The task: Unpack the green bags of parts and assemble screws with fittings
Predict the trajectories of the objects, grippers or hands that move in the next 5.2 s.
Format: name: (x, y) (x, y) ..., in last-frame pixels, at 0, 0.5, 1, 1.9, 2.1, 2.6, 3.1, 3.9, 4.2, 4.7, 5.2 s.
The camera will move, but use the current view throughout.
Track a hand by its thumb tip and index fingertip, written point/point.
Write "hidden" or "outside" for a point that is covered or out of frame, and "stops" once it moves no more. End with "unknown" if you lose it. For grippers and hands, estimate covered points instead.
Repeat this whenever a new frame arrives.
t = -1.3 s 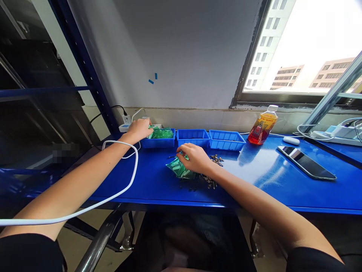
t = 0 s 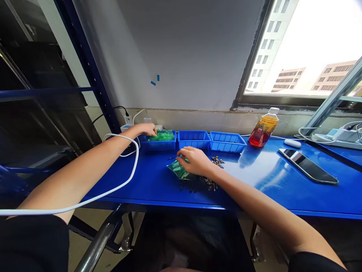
small green plastic bag of parts: (158, 135) (158, 132) (156, 130) (148, 159) (148, 159) (158, 130) hidden hidden hidden hidden hidden
small green plastic bag of parts: hidden hidden hidden hidden hidden hidden hidden (189, 155) (191, 155) (180, 145) (198, 130)
left hand: (155, 137)/(155, 140) (155, 135)/(158, 128) (150, 129)/(156, 125) (156, 136)/(154, 133) (153, 165)/(149, 157) (153, 128)/(154, 130) (163, 127)/(160, 133) (187, 163)/(189, 148) (185, 161)/(186, 156) (177, 140)/(178, 141) (191, 177)/(193, 163)
right hand: (177, 159)/(177, 158) (176, 160)/(176, 158) (176, 160)/(176, 159) (176, 162)/(176, 160) (175, 162)/(176, 161) (179, 158)/(178, 157) (178, 168)/(178, 156) (194, 150)/(189, 148) (195, 150)/(191, 148) (186, 150)/(189, 152) (200, 130)/(201, 134)

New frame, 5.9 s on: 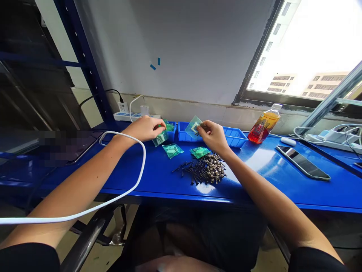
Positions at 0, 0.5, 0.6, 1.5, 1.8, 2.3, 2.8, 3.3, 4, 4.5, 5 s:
small green plastic bag of parts: (193, 127) (191, 131) (190, 131) (184, 129) (190, 129) (188, 130) (183, 132) (186, 138) (184, 138) (185, 133) (186, 132)
small green plastic bag of parts: (160, 138) (162, 142) (163, 143) (167, 152) stops
small green plastic bag of parts: (173, 150) (181, 152) (182, 152) (186, 156) stops
left hand: (164, 129)/(165, 130) (179, 152)/(175, 147) (182, 154)/(177, 151) (181, 131)/(180, 133) (180, 131)/(182, 133) (182, 136)/(183, 135) (179, 131)/(177, 129) (183, 135)/(183, 135) (181, 136)/(181, 124) (179, 132)/(178, 131) (178, 136)/(181, 138)
right hand: (198, 127)/(199, 131) (194, 131)/(195, 135) (193, 131)/(194, 135) (190, 135)/(181, 132) (200, 116)/(190, 131) (195, 129)/(191, 129) (201, 157)/(195, 148) (203, 156)/(192, 152) (188, 137)/(187, 138) (191, 135)/(190, 135) (191, 132)/(192, 125)

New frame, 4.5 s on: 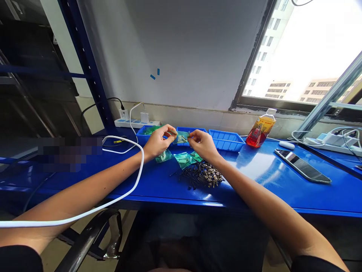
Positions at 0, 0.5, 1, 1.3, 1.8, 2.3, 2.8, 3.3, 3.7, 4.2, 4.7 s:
small green plastic bag of parts: (182, 138) (183, 137) (179, 137) (153, 117) (151, 122) (152, 128) hidden hidden hidden hidden hidden
small green plastic bag of parts: (164, 156) (164, 156) (164, 156) (164, 156) (164, 156) (164, 156) (167, 155) (172, 148) (184, 137) (179, 143) (181, 143)
left hand: (177, 136)/(176, 135) (175, 141)/(178, 142) (179, 134)/(177, 138) (148, 117)/(148, 116) (146, 123)/(150, 122) (144, 125)/(150, 126) (170, 166)/(172, 154) (173, 139)/(178, 137) (175, 139)/(176, 132) (176, 141)/(176, 142) (176, 144)/(181, 141)
right hand: (188, 139)/(187, 140) (188, 137)/(189, 129) (186, 142)/(179, 146) (184, 142)/(178, 144) (180, 146)/(176, 148) (176, 153)/(173, 153) (174, 156)/(173, 153) (178, 146)/(177, 147) (189, 135)/(189, 139) (183, 143)/(181, 145) (186, 140)/(184, 142)

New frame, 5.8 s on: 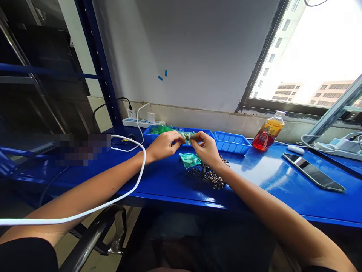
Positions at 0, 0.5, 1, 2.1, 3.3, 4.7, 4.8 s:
left hand: (181, 143)/(184, 146) (185, 139)/(182, 137) (187, 149)/(186, 149) (158, 125)/(162, 126) (183, 146)/(186, 140) (179, 156)/(185, 156) (180, 154)/(184, 155)
right hand: (192, 141)/(190, 141) (189, 143)/(186, 142) (190, 141)/(188, 142) (183, 148)/(181, 148) (196, 145)/(188, 141) (190, 155)/(186, 154) (189, 153)/(186, 154)

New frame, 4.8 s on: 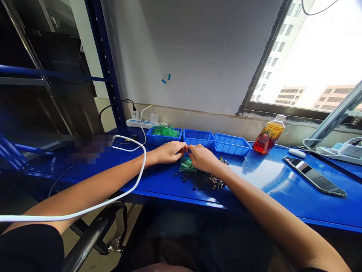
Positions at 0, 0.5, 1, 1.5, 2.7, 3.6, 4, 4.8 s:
small green plastic bag of parts: (187, 164) (184, 152) (186, 144) (189, 142) (187, 144) (185, 148) stops
left hand: (181, 154)/(185, 155) (182, 142)/(186, 138) (184, 147)/(179, 150) (185, 145)/(185, 145) (175, 144)/(181, 147) (182, 140)/(188, 137) (180, 138)/(181, 137) (181, 138)/(183, 140)
right hand: (190, 154)/(187, 155) (190, 147)/(189, 151) (190, 146)/(190, 148) (186, 146)/(190, 147) (188, 149)/(183, 131) (188, 143)/(189, 141) stops

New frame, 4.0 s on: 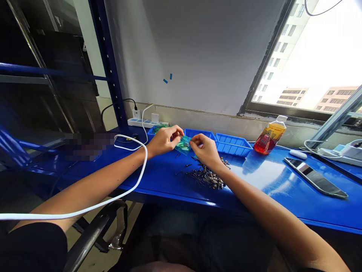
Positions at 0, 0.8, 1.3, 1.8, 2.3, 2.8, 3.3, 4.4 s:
small green plastic bag of parts: (183, 145) (183, 147) (184, 146) (184, 148) (190, 140) (180, 131) (166, 128) hidden
left hand: (181, 137)/(182, 136) (182, 138)/(184, 139) (182, 138)/(185, 139) (181, 141)/(185, 141) (185, 137)/(185, 133) (175, 128)/(177, 120) (161, 125)/(167, 124) (165, 121)/(166, 119)
right hand: (190, 142)/(191, 143) (190, 144)/(189, 143) (191, 144)/(191, 144) (190, 145)/(186, 145) (197, 140)/(192, 138) (185, 153)/(176, 151) (183, 155)/(178, 152) (282, 149)/(294, 151)

